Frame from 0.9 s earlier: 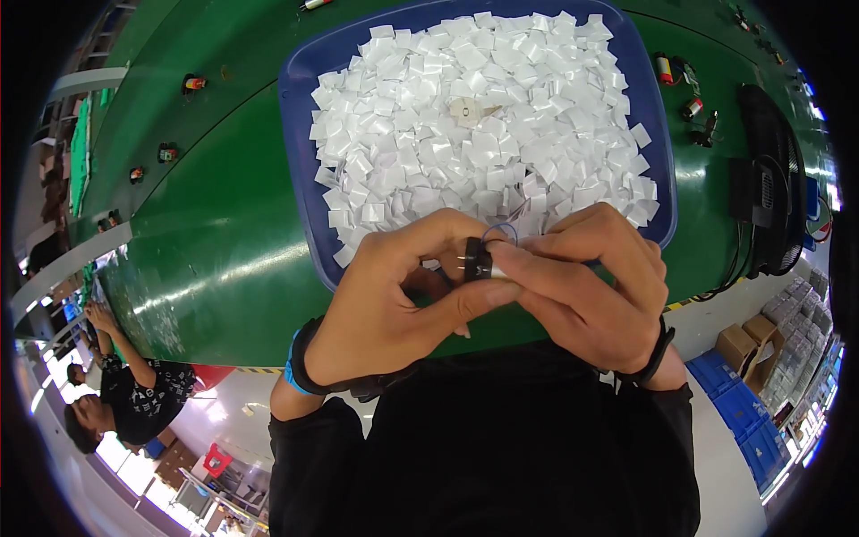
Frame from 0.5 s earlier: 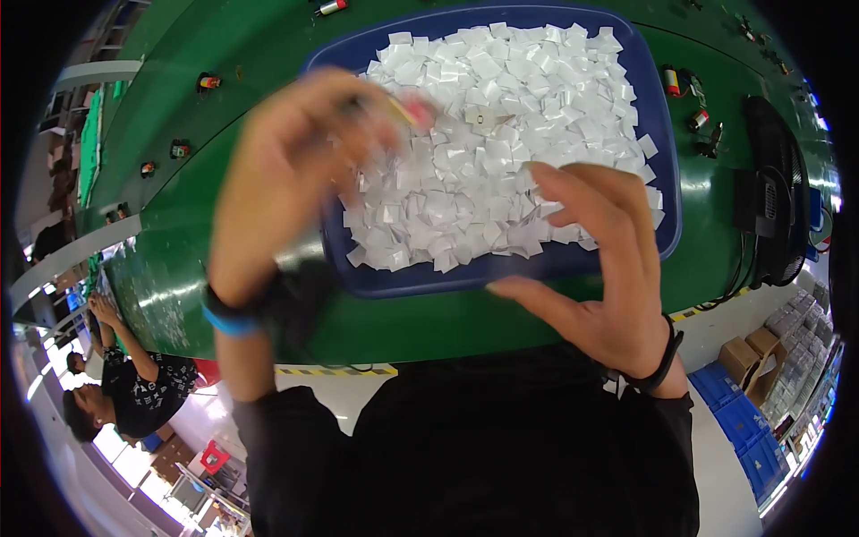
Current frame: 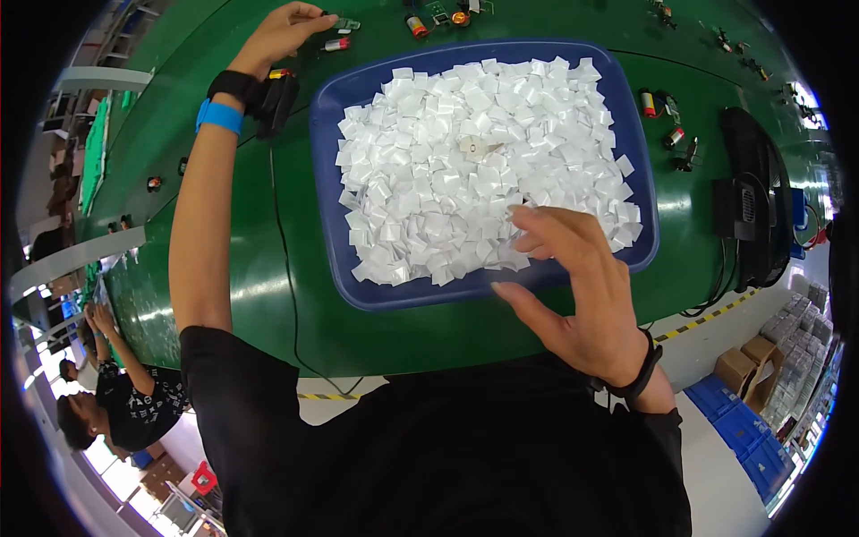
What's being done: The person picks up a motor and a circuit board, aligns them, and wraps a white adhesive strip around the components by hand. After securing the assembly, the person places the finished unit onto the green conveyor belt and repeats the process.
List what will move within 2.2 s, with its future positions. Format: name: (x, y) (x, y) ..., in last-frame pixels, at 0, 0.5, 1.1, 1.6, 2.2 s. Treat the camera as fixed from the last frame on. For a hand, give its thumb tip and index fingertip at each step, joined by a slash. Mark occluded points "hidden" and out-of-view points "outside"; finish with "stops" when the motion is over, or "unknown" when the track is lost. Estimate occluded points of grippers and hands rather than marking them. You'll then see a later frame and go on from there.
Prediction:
yellow motor and circuit board assembly: (340, 34) (476, 212) (473, 230) (480, 229) (481, 240)
left hand: (325, 18)/(317, 14) (466, 252)/(466, 220) (476, 266)/(478, 235) (482, 259)/(474, 228) (468, 244)/(465, 224)
right hand: (514, 280)/(527, 214) (509, 253)/(503, 227) (514, 266)/(517, 238) (516, 241)/(522, 228) (520, 242)/(511, 198)

